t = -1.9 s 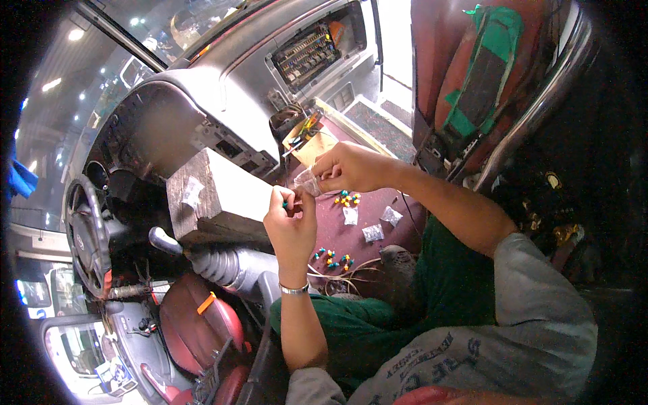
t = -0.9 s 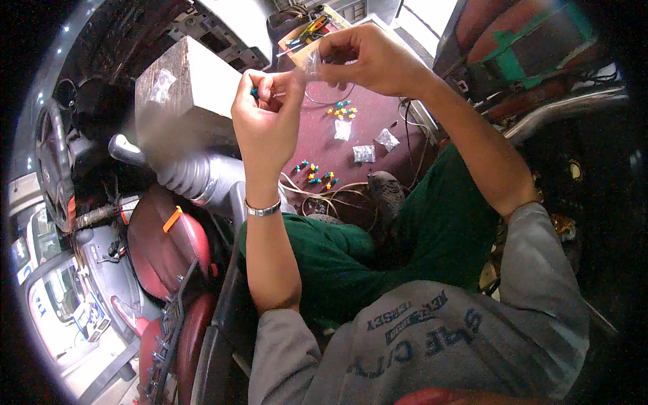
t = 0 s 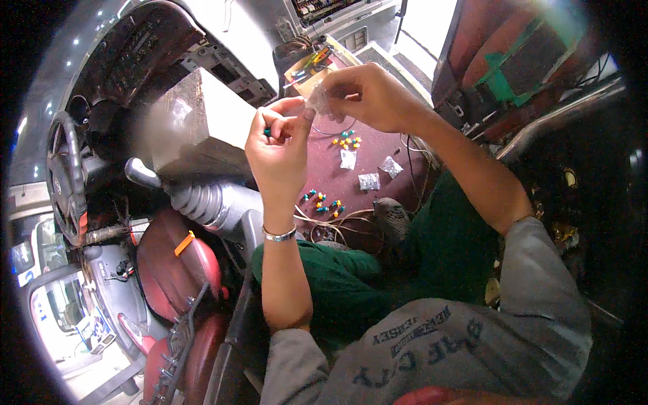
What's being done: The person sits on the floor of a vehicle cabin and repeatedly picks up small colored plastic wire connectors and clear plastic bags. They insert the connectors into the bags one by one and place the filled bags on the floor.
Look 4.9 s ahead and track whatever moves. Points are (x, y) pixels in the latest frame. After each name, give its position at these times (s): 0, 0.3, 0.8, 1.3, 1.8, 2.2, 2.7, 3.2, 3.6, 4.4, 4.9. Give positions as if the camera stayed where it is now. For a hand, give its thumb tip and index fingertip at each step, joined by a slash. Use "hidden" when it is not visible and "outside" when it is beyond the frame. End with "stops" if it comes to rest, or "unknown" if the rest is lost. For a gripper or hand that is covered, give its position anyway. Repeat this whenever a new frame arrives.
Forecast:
small clear plastic bag: (318, 100) (313, 103) (315, 106) (309, 108) (299, 107) (286, 102) (299, 93) (351, 142) (373, 165) stops
small green plastic connector: (267, 132) (261, 131) (273, 135) (267, 140) hidden hidden hidden hidden hidden (300, 106) (314, 110)
left hand: (308, 109)/(286, 126) (299, 107)/(279, 125) (313, 116)/(287, 135) (296, 113)/(280, 139) (280, 110)/(267, 138) (271, 109)/(253, 131) (293, 109)/(279, 133) (273, 115)/(273, 110) (260, 105)/(267, 106) (297, 108)/(295, 96) (305, 112)/(306, 104)
right hand: (326, 105)/(320, 101) (329, 106)/(322, 100) (336, 113)/(335, 99) (327, 114)/(326, 99) (324, 102)/(331, 98) (339, 80)/(338, 80) (303, 106)/(310, 105) (383, 164)/(389, 156) (319, 54)/(310, 56) (344, 103)/(339, 102) (341, 107)/(330, 96)

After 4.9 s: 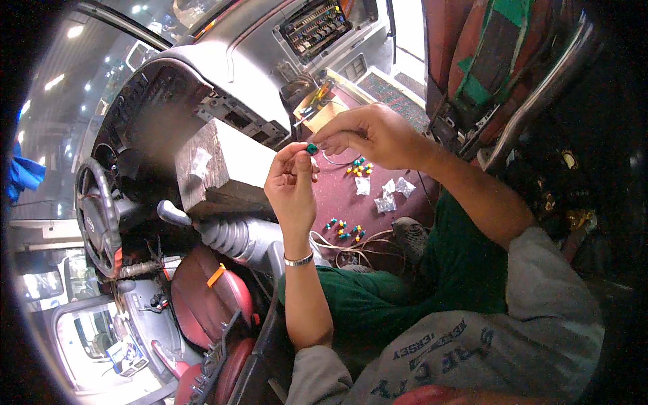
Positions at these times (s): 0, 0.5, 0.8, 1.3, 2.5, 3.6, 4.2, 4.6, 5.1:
left hand: (304, 152)/(305, 145) (311, 152)/(312, 143) (315, 153)/(308, 141) (314, 154)/(305, 143) (317, 158)/(308, 146) (315, 158)/(306, 150) (319, 164)/(313, 153) (320, 159)/(298, 134) (311, 155)/(302, 145)
right hand: (333, 143)/(323, 135) (333, 146)/(330, 139) (330, 142)/(330, 138) (327, 143)/(329, 144) (325, 147)/(330, 146) (323, 150)/(327, 152) (328, 158)/(332, 161) (325, 156)/(329, 155) (325, 148)/(330, 154)

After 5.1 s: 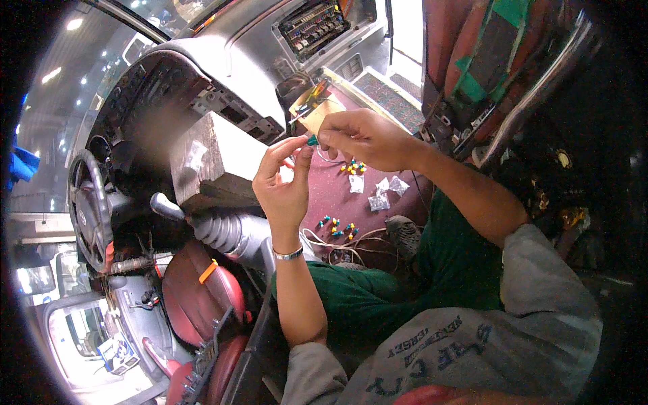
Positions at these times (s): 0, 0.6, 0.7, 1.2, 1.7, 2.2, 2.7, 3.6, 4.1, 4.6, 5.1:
small green plastic connector: (313, 141) (314, 143) (314, 144) (314, 147) (313, 145) (312, 146) (308, 183) (333, 180) (348, 177) stops
left hand: (309, 148)/(300, 137) (308, 150)/(303, 139) (308, 150)/(303, 139) (304, 149)/(305, 141) (308, 152)/(298, 141) (309, 154)/(294, 140) (280, 142)/(274, 131) (252, 140)/(249, 128) (249, 144)/(244, 134) (257, 147)/(248, 135) (265, 147)/(261, 137)
right hand: (323, 141)/(328, 147) (323, 145)/(326, 146) (324, 146)/(326, 146) (326, 144)/(326, 145) (326, 143)/(329, 149) (324, 145)/(326, 149) (328, 171)/(328, 168) (373, 169)/(377, 170) (393, 167)/(399, 169) (392, 175)/(392, 172) (389, 172)/(382, 168)

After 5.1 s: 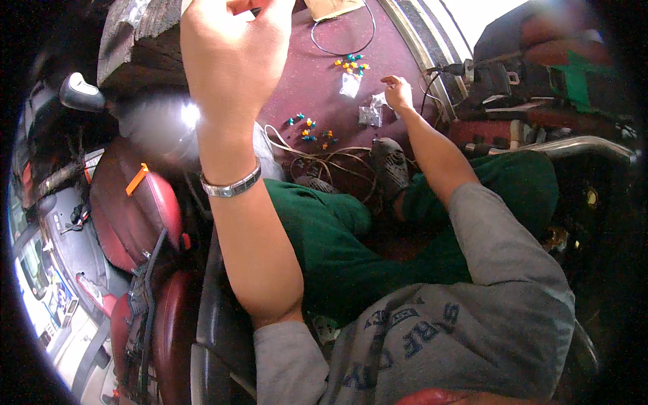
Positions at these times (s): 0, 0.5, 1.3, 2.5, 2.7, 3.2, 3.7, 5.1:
small green plastic connector: hidden hidden (321, 134) (321, 134) (321, 134) hidden hidden (313, 14)
right hand: (386, 86)/(378, 79) (362, 94)/(361, 89) (336, 149)/(325, 137) (333, 150)/(316, 143) (334, 149)/(318, 140) (322, 129)/(315, 119) outside (417, 11)/outside

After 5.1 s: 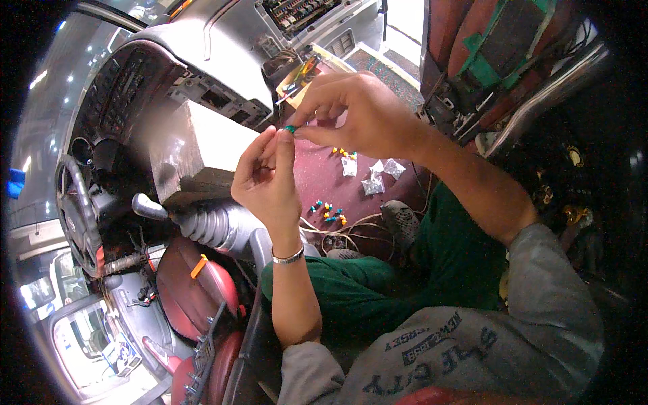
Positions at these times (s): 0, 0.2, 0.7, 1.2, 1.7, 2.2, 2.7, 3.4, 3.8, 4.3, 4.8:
small green plastic connector: (290, 130) (280, 133) (282, 125) (279, 127) (272, 127) (286, 120) (287, 125) (312, 100) (323, 87) stops
left hand: (285, 138)/(270, 130) (284, 140)/(271, 141) (281, 132)/(254, 158) (272, 135)/(249, 167) (271, 136)/(250, 148) (281, 137)/(269, 128) (283, 143)/(271, 135) (274, 133)/(269, 124) (269, 130)/(279, 121) (273, 130)/(282, 121) (283, 133)/(287, 129)
right hand: (309, 134)/(300, 121) (301, 138)/(296, 126) (301, 130)/(302, 124) (292, 119)/(282, 129) (288, 125)/(282, 128) (299, 130)/(291, 115) (295, 121)/(295, 116) (289, 145)/(287, 123) (288, 119)/(301, 118) (291, 129)/(293, 117) (292, 131)/(285, 118)

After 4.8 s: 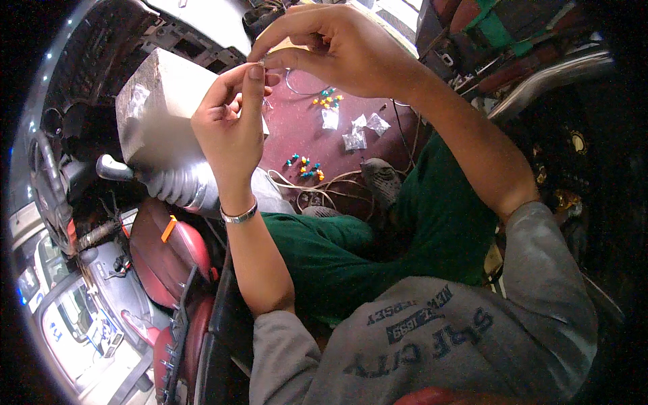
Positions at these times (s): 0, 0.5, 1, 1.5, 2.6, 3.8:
small green plastic connector: (310, 32) (313, 31) hidden hidden (290, 60) (278, 69)
left hand: (257, 67)/(262, 66) (246, 60)/(254, 52) (249, 61)/(246, 53) (230, 66)/(223, 56) (287, 70)/(276, 56) (270, 72)/(269, 61)
right hand: (268, 62)/(261, 49) (279, 62)/(280, 51) (320, 168)/(322, 164) (293, 138)/(292, 128) (307, 67)/(294, 53) (295, 65)/(288, 52)

